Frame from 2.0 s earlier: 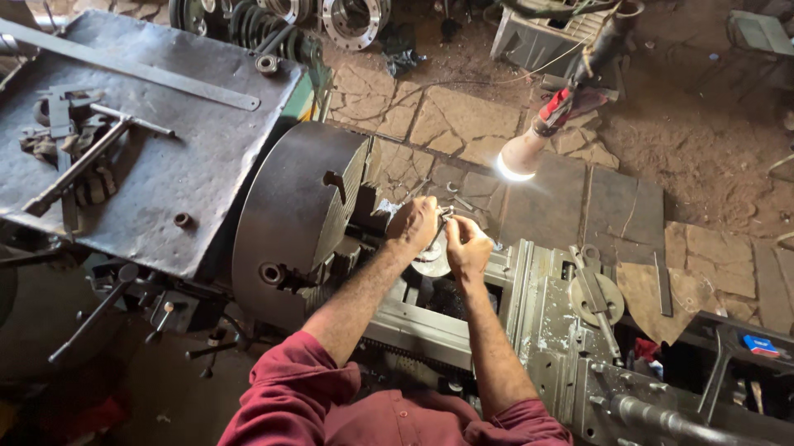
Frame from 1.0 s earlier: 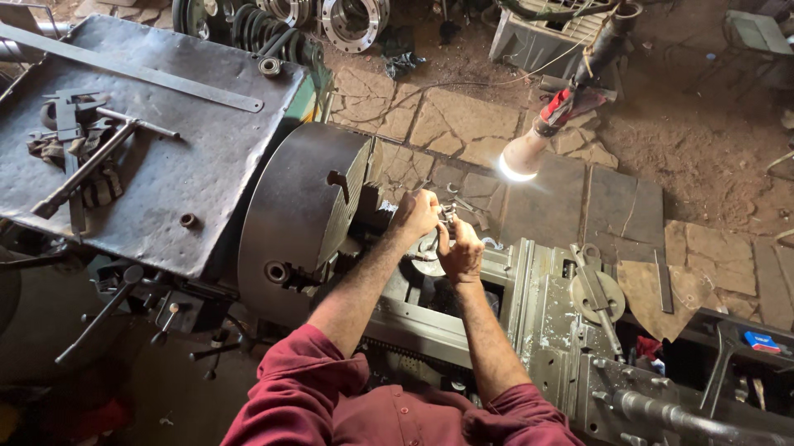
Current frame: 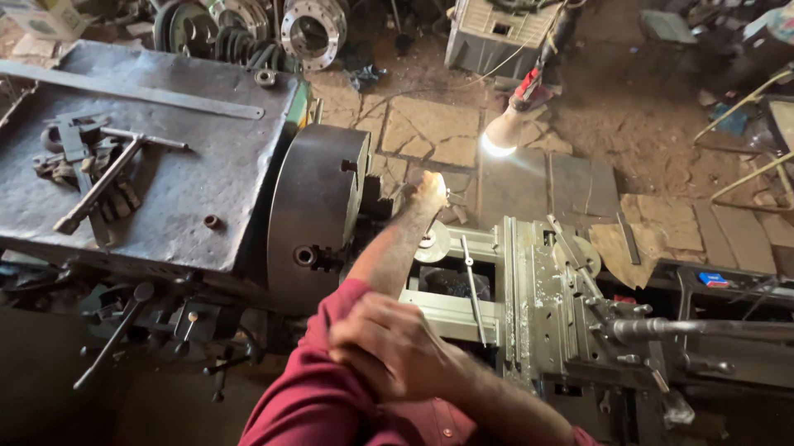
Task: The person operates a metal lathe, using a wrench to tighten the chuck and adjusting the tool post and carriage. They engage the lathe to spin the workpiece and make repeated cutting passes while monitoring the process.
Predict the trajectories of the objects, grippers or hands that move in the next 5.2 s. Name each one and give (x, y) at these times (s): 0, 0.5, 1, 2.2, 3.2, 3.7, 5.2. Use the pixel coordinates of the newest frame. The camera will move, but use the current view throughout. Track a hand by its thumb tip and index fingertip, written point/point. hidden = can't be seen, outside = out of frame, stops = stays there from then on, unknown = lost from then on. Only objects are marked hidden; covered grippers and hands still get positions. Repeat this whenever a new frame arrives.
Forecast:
left hand: (446, 182)/(441, 186) (447, 139)/(445, 148) (441, 163)/(439, 161) (598, 288)/(588, 271) outside/(555, 439) (527, 407)/(544, 399) (545, 444)/(570, 432)
right hand: (342, 358)/(347, 348) (386, 366)/(401, 371) (335, 411)/(385, 402) (442, 221)/(444, 223) (508, 189)/(506, 191) (586, 200)/(594, 193) (509, 202)/(502, 204)

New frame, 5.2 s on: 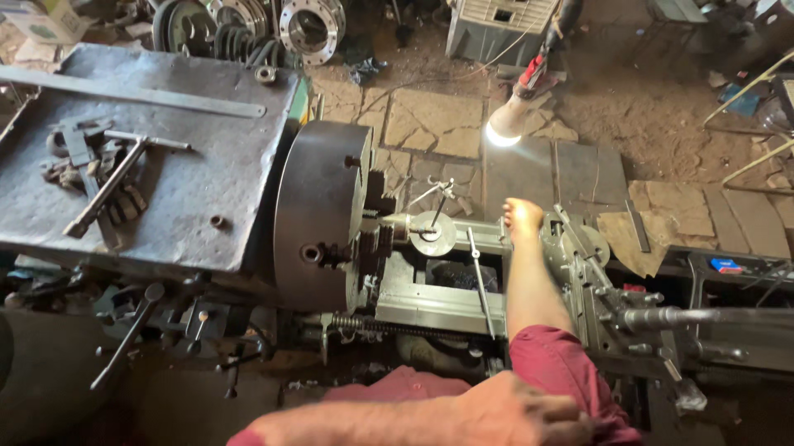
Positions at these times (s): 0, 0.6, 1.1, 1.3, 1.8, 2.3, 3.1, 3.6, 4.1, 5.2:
long-handled steel chuck wrench: (480, 278) (477, 234) (475, 263) (481, 269) (479, 266) (468, 298) (429, 225) (203, 152) (286, 162) outside
large round lathe chuck: (325, 216) (325, 216) (325, 216) (325, 216) (329, 212) (330, 220) (328, 216) (288, 260) (311, 238) (287, 260)
left hand: (556, 435)/(581, 423) (299, 331)/(293, 328) (237, 310)/(187, 307) (242, 304)/(191, 307) (305, 195)/(306, 183) (356, 106)/(327, 136) (301, 189)/(288, 202) (267, 149)/(245, 111) (330, 96)/(308, 117) (319, 127)/(307, 147)
right hand: (515, 193)/(508, 195) (460, 237)/(470, 241) (468, 281)/(469, 282) (473, 288)/(474, 289) (471, 283)/(472, 281) (462, 314)/(461, 309) (442, 235)/(446, 228) (302, 141)/(316, 129) (413, 133)/(431, 154) (383, 64)/(394, 82)

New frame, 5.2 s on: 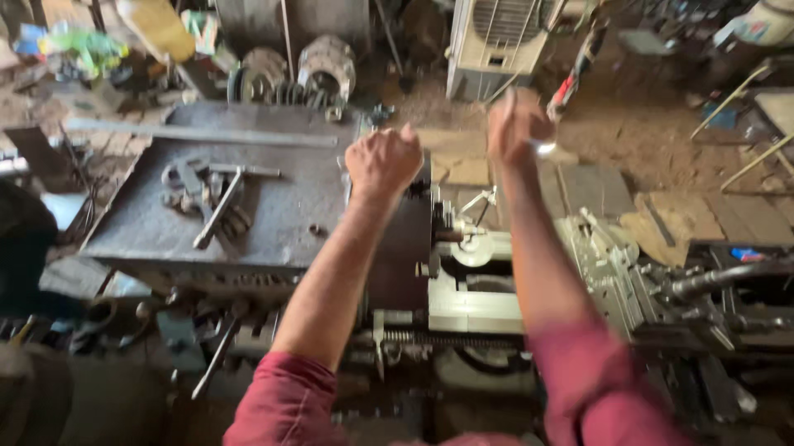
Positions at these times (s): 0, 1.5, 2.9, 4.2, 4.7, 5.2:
long-handled steel chuck wrench: (437, 140) (429, 278) (426, 117) (428, 379) (449, 231) (458, 198)
large round lathe chuck: (402, 242) (405, 212) (402, 217) (397, 230) (400, 209) (404, 210)
left hand: (413, 140)/(398, 158) (406, 267)/(389, 236) (412, 129)/(387, 122) (405, 394)/(406, 361) (412, 239)/(407, 216) (411, 217)/(399, 219)
right hand: (488, 79)/(487, 94) (479, 283)/(478, 277) (453, 117)/(490, 116) (468, 391)/(487, 386) (501, 232)/(523, 230) (529, 159)/(531, 157)

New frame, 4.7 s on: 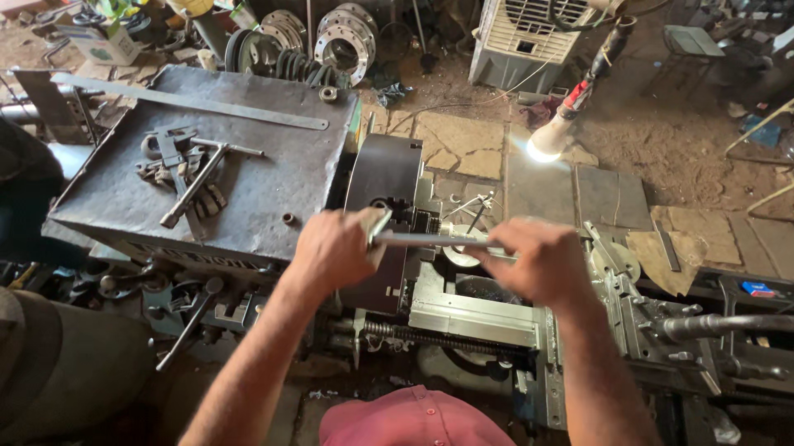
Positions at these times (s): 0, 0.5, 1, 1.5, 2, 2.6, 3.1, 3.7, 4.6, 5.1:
long-handled steel chuck wrench: (419, 240) (432, 206) (408, 162) (367, 170) (365, 348) (405, 285) (430, 238) (423, 160) (395, 263) (371, 364)
large round lathe chuck: (382, 204) (384, 207) (389, 220) (388, 226) (384, 223) (384, 218) (381, 210) (378, 235) (384, 202) (382, 220)
left hand: (381, 242)/(379, 217) (380, 221)/(368, 221) (393, 189)/(374, 204) (387, 207)/(387, 227) (380, 358)/(375, 361) (379, 273)/(366, 235) (387, 221)/(375, 218) (399, 146)/(386, 134) (374, 217)/(378, 205) (367, 358)/(367, 352)
right hand: (472, 249)/(497, 250) (514, 173)/(517, 170) (452, 74)/(445, 92) (340, 10)/(342, 48) (306, 440)/(310, 442) (533, 280)/(528, 289) (569, 218)/(558, 238) (460, 201)/(445, 195) (401, 321)/(398, 318) (400, 362)/(396, 360)

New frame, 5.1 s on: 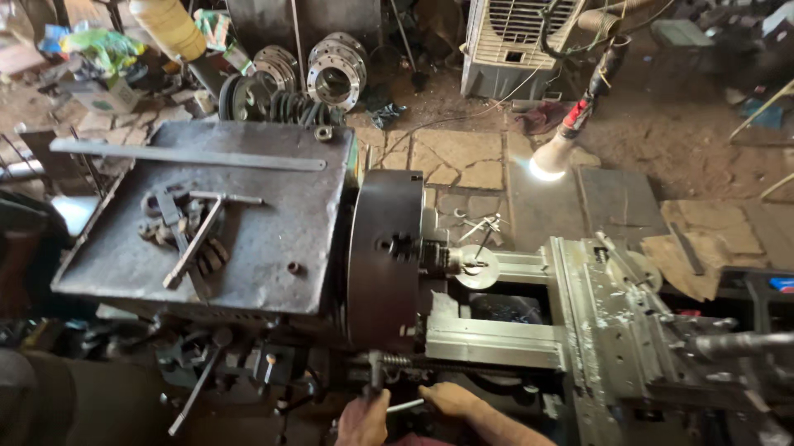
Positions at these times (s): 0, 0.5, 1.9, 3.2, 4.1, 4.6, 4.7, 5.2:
long-handled steel chuck wrench: (391, 404) (411, 348) (381, 410) (365, 338) (417, 296) (435, 274) (433, 277) (432, 382)
large round lathe chuck: (387, 260) (387, 260) (387, 260) (398, 241) (388, 251) (393, 264) (393, 264) (411, 241)
left hand: (387, 398)/(385, 391) (391, 359)/(379, 292) (400, 408)/(393, 403) (402, 350)/(401, 357) (379, 305)/(370, 314) (404, 245)/(393, 237) (398, 256)/(393, 248) (396, 361)/(391, 359)
right hand: (420, 400)/(417, 397) (462, 347)/(460, 337) outside (343, 208)/(318, 251) (541, 193)/(543, 233) (470, 313)/(483, 324) (474, 340)/(461, 327) (458, 384)/(449, 401)

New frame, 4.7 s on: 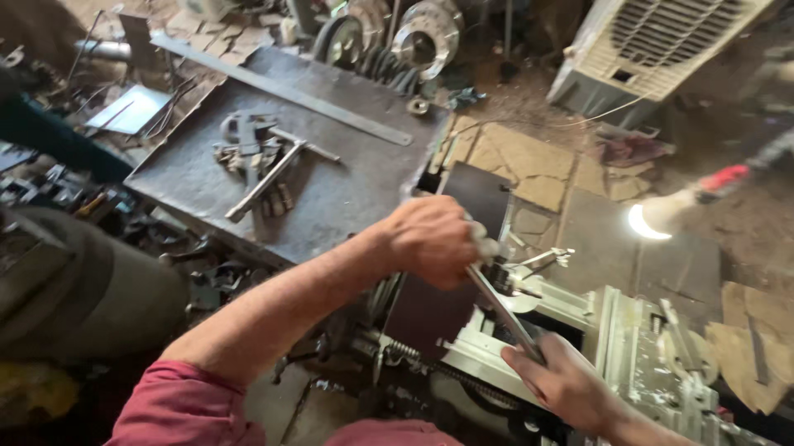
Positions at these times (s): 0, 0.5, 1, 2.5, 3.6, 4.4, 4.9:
long-handled steel chuck wrench: (494, 300) (446, 393) (434, 420) (444, 294) (528, 260) (426, 413) (478, 411)
large round lathe chuck: (449, 266) (464, 245) (448, 258) (442, 262) (446, 277) (449, 262) (445, 257)
left hand: (468, 267)/(465, 257) (426, 367)/(422, 363) (403, 428)/(401, 414) (478, 240)/(479, 234) (490, 232)/(468, 211) (393, 402)/(402, 374) (436, 410)/(454, 390)
right hand: (514, 378)/(503, 357) (465, 399)/(450, 412) (473, 438)/(479, 430) (390, 330)/(382, 377) (568, 306)/(607, 319) (454, 441)/outside (473, 433)/(479, 402)

